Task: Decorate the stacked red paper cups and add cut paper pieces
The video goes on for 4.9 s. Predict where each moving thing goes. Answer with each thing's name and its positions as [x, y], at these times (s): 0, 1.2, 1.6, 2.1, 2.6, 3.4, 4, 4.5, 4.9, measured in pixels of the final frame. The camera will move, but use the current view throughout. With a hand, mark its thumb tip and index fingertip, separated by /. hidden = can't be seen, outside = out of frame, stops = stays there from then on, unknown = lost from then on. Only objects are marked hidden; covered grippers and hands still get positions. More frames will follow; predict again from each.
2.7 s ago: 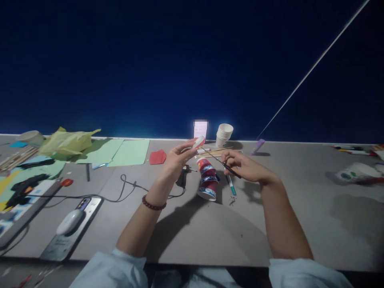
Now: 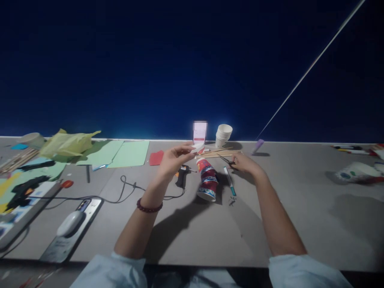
stack of red patterned paper cups: [208, 180] [208, 180] [208, 180] [208, 180] [208, 180] [208, 180] [209, 181] [205, 163] [203, 160]
white round paper cup bottom: [197, 149] [193, 143] [201, 148] [198, 147] [191, 151] [189, 155] stops
small red paper cutout: hidden hidden [207, 156] [208, 155] [219, 154] [217, 152] [218, 158] [221, 155] [214, 157]
left hand: [196, 155]/[194, 150] [199, 152]/[191, 153] [208, 158]/[199, 158] [206, 157]/[198, 157] [191, 157]/[191, 158] [195, 154]/[197, 153] [215, 174]/[207, 157] [208, 158]/[199, 150] [210, 159]/[193, 144]
right hand: [229, 166]/[232, 163] [224, 165]/[227, 164] [208, 158]/[210, 156] [213, 154]/[217, 155] [219, 151]/[222, 150] [215, 157]/[216, 150] [214, 156]/[216, 154] [219, 153]/[219, 148] [214, 156]/[216, 154]

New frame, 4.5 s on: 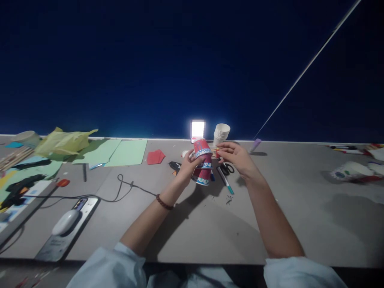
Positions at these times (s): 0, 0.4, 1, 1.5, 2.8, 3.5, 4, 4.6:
stack of red patterned paper cups: [202, 162] [200, 159] [200, 159] [199, 159] [200, 162] [201, 195] [200, 191] [200, 191]
small red paper cutout: [218, 154] [212, 156] [212, 156] [212, 156] [214, 155] [219, 152] [211, 159] [207, 160]
left hand: [205, 157]/[197, 149] [207, 158]/[191, 143] [207, 161]/[190, 143] [207, 161]/[190, 143] [209, 161]/[190, 144] [211, 189]/[205, 166] [214, 167]/[211, 160] [210, 161]/[207, 160]
right hand: [216, 152]/[217, 147] [212, 155]/[213, 153] [211, 156]/[212, 153] [210, 156]/[212, 154] [215, 153]/[218, 151] [219, 150]/[219, 148] [212, 155]/[210, 155] [219, 155]/[219, 157]

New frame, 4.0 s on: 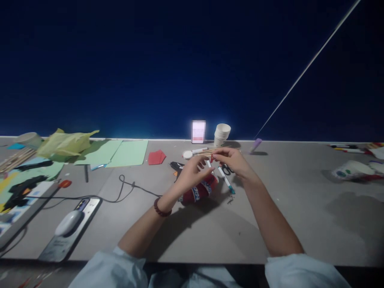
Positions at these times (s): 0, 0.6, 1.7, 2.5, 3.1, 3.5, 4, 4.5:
black-handled scissors: [226, 167] [226, 167] [220, 160] [213, 196] [211, 199] stops
small red paper cutout: [212, 159] [207, 161] [203, 157] [197, 176] [197, 177] [198, 178] stops
left hand: [214, 167]/[211, 160] [210, 161]/[207, 160] [205, 157]/[201, 159] [201, 179]/[194, 177] [200, 179]/[192, 177] [201, 181]/[194, 178] stops
right hand: [212, 155]/[211, 155] [219, 155]/[219, 157] [217, 170]/[222, 169] [210, 206]/[215, 200] [209, 207]/[215, 203] stops

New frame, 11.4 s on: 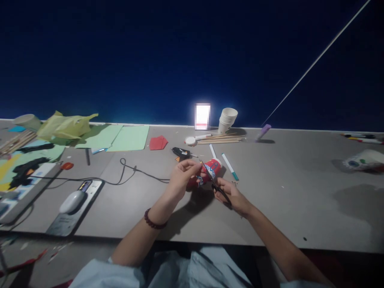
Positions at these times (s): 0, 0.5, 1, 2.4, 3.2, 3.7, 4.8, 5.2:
black-handled scissors: [215, 183] [215, 184] [215, 184] [216, 185] [215, 184] [215, 183] [223, 176] [237, 165]
right hand: [213, 192]/[216, 191] [212, 194]/[219, 191] [213, 193]/[219, 192] [212, 193]/[221, 192] [212, 193]/[220, 192] [212, 192]/[219, 192] [223, 181]/[221, 184] [232, 167]/[237, 169]

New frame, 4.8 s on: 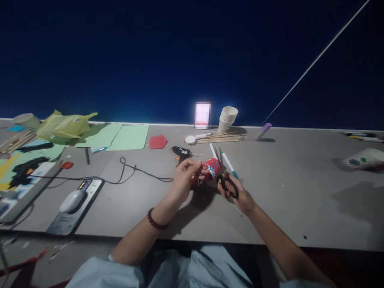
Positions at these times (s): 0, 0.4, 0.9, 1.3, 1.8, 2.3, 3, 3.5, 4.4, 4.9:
stack of red patterned paper cups: [205, 173] [205, 173] [206, 173] [208, 184] [206, 187] [206, 187] [207, 186] [174, 162] [178, 154] [189, 153]
black-handled scissors: [224, 175] [238, 164] [242, 164] [242, 165] [241, 167] [244, 174] stops
small red paper cutout: [202, 164] [198, 161] [197, 164] [201, 167] [202, 164] [212, 172] [220, 169] hidden hidden hidden
black hot glue gun: [182, 152] [182, 152] [182, 152] [182, 152] [182, 152] [182, 152] [182, 152] [190, 151] [210, 148] [228, 162]
left hand: [204, 162]/[196, 167] [201, 160]/[196, 165] [199, 165]/[199, 167] [201, 168]/[201, 170] [205, 165]/[202, 166] [210, 170]/[206, 171] [214, 181]/[203, 159] [161, 157]/[183, 148] [164, 148]/[180, 140] [181, 149]/[194, 146]
right hand: [224, 180]/[221, 182] [233, 165]/[237, 168] [240, 168]/[245, 169] [241, 168]/[244, 169] [239, 171]/[245, 175] [215, 172]/[215, 173] [222, 171]/[222, 174] [208, 159]/[209, 162] [206, 156]/[208, 156] [218, 168]/[214, 166]

